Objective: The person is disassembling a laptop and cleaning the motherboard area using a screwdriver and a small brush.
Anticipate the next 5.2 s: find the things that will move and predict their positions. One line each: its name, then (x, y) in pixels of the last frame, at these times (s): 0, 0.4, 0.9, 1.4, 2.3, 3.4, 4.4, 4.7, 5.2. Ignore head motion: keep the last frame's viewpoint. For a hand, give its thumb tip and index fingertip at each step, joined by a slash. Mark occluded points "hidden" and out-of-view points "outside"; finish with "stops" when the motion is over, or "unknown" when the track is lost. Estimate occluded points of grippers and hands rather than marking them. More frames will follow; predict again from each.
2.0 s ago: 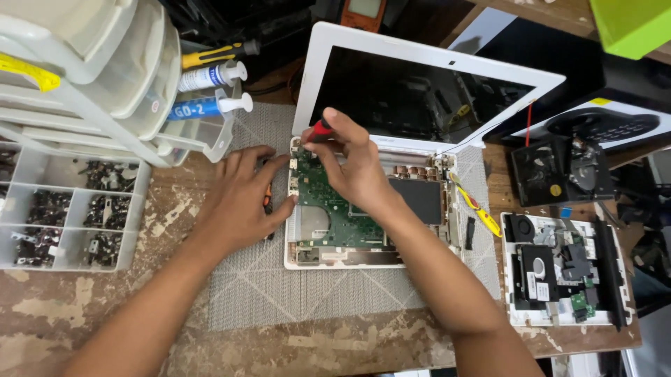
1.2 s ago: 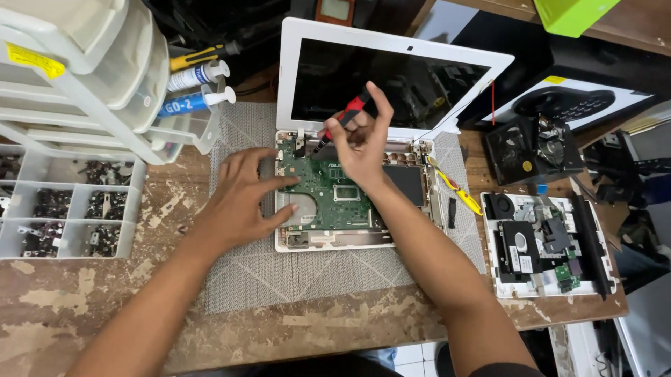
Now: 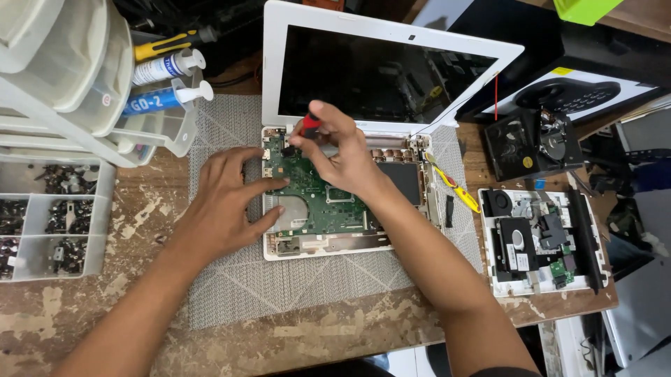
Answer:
red and black screwdriver: (307, 125) (305, 127) (307, 124) (309, 128) (431, 143) (410, 147) (390, 142) (427, 152) (422, 158)
left hand: (276, 213)/(282, 190) (279, 210)/(282, 171) (298, 203)/(287, 162) (295, 202)/(286, 159) (349, 206)/(340, 167) (358, 198)/(350, 159) (359, 199)/(348, 165) (355, 195)/(350, 164) (352, 194)/(349, 165)
right hand: (296, 141)/(312, 99) (294, 142)/(305, 103) (294, 143)/(310, 95) (302, 142)/(311, 101) (413, 148)/(475, 121) (393, 155)/(443, 126) (374, 154)/(405, 118) (405, 156)/(467, 125) (403, 163)/(448, 132)

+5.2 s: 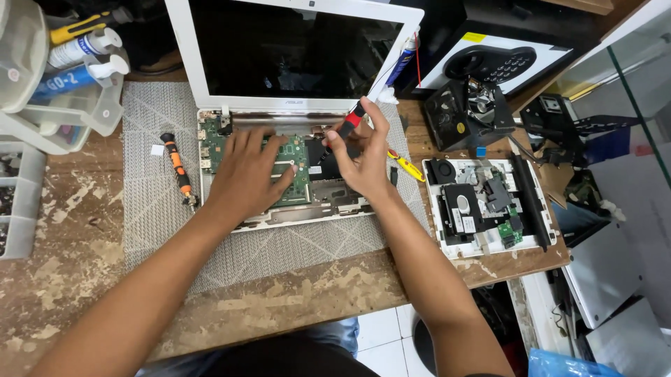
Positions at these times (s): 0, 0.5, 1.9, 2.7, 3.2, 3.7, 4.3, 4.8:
red and black screwdriver: (347, 126) (345, 126) (309, 150) (285, 162) (315, 147) (324, 158) (322, 168) (316, 170)
left hand: (290, 169)/(285, 142) (279, 162)/(287, 143) (268, 177)/(256, 157) (268, 178)/(256, 156) (266, 178)/(262, 165) (288, 207)/(289, 191) (288, 206)/(288, 193) (290, 200)/(287, 196)
right hand: (332, 133)/(365, 97) (329, 134)/(367, 96) (298, 160)/(332, 117) (280, 174)/(285, 141) (305, 158)/(335, 114) (309, 178)/(325, 131) (309, 184)/(313, 148) (308, 186)/(313, 152)

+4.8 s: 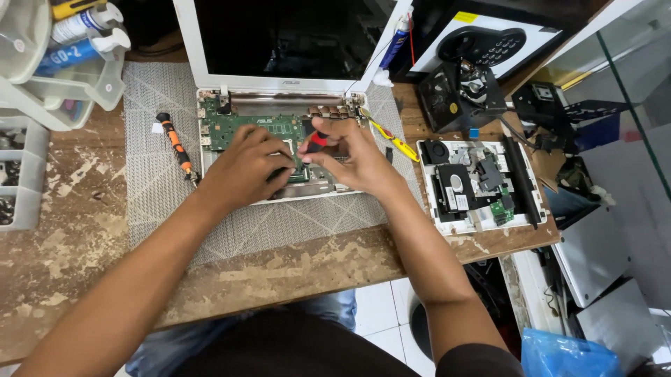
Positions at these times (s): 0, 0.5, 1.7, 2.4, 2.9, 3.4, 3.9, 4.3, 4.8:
red and black screwdriver: (316, 140) (325, 127) (291, 147) (276, 156) (273, 155) (275, 159) (287, 153) stops
left hand: (290, 175)/(287, 172) (282, 182)/(280, 178) (252, 149)/(249, 141) stops
right hand: (308, 157)/(312, 122) (314, 139)/(331, 95) (286, 157)/(307, 111) (273, 169)/(276, 131) (268, 169)/(271, 132) (262, 175)/(273, 135) (273, 166)/(293, 123) (276, 164)/(299, 118) (274, 167)/(294, 121)

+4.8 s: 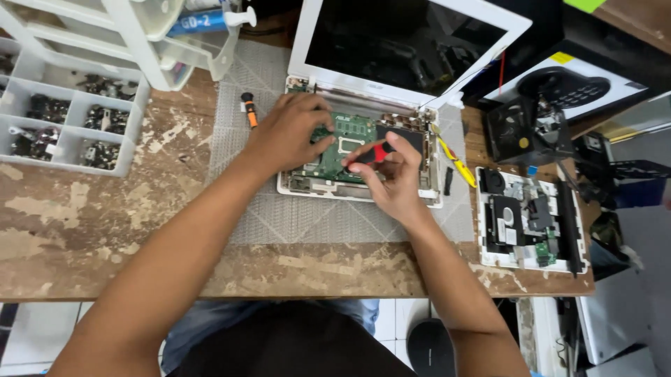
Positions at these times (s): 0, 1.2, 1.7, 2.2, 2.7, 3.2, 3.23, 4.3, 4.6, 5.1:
red and black screwdriver: (370, 155) (362, 156) (365, 149) (366, 148) (364, 152) (374, 156) (376, 154) (356, 127) (275, 107) (220, 114)
left hand: (330, 143)/(327, 135) (327, 142)/(327, 132) (328, 140)/(327, 132) (327, 140)/(325, 132) (326, 140)/(327, 132) (328, 141)/(329, 132) (329, 141)/(329, 132) (356, 159)/(359, 119) (284, 134)/(281, 99) (234, 133)/(218, 119)
right hand: (354, 166)/(392, 128) (349, 168)/(380, 130) (352, 160)/(394, 122) (356, 161)/(395, 125) (349, 166)/(385, 134) (347, 161)/(389, 137) (349, 159)/(392, 134) (371, 150)/(388, 107) (357, 154)/(355, 135) (363, 161)/(360, 146)

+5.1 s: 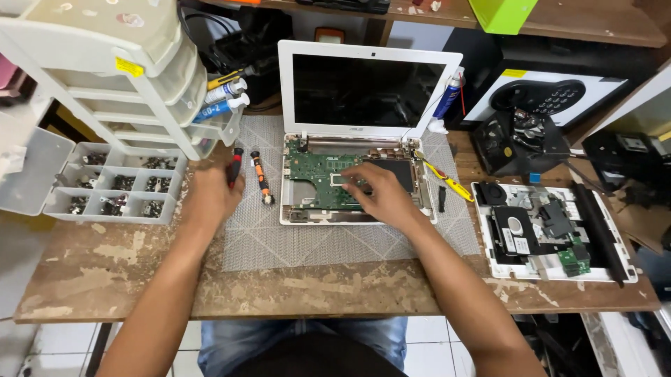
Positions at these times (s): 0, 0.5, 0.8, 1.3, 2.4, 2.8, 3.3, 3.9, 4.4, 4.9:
small yellow-handled brush: (449, 181) (449, 181) (449, 181) (431, 167) (353, 177) (356, 179) (367, 174) (373, 184) (385, 201) (386, 203)
left hand: (247, 182)/(237, 174) (287, 173)/(284, 168) (335, 190)/(331, 155) (372, 216)/(361, 173) (331, 201)/(328, 166) (330, 201)/(328, 165) (331, 200)/(329, 166) (335, 204)/(332, 174) (332, 214)/(346, 214) (331, 210)/(343, 211)
right hand: (345, 186)/(340, 175) (350, 186)/(344, 176) (370, 167)/(362, 165) (432, 168)/(437, 162) (348, 178)/(351, 179) (352, 178)/(356, 181) (356, 174)/(365, 176) (362, 184)/(369, 184) (380, 204)/(380, 200) (379, 210)/(378, 206)

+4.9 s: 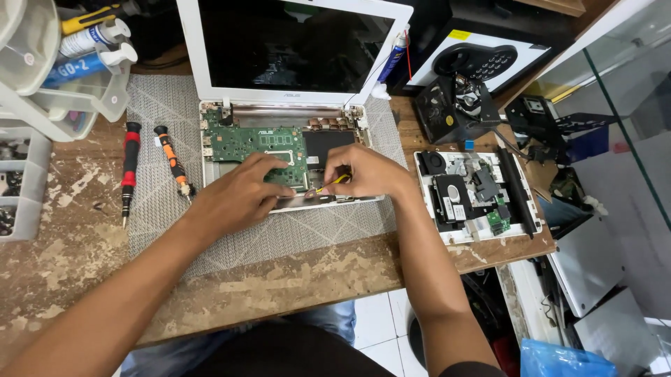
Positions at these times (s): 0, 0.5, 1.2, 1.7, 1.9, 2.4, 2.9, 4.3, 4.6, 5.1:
small yellow-handled brush: (333, 183) (333, 182) (327, 180) (322, 178) (317, 175) (315, 178) (323, 177) (306, 178) stops
left hand: (271, 196)/(285, 196) (284, 194)/(286, 183) (288, 188)/(285, 187) (281, 176)/(283, 179) (280, 176)/(284, 178) (273, 175)/(283, 176) (274, 182)/(283, 178) (271, 167)/(280, 162) (267, 161)/(275, 155) (267, 156)/(274, 151)
right hand: (327, 193)/(326, 188) (326, 191)/(326, 187) (318, 188)/(318, 183) (315, 183)/(318, 181) (310, 181)/(313, 180) (308, 182)/(311, 182) (321, 181)/(322, 180) (300, 183)/(304, 180) stops

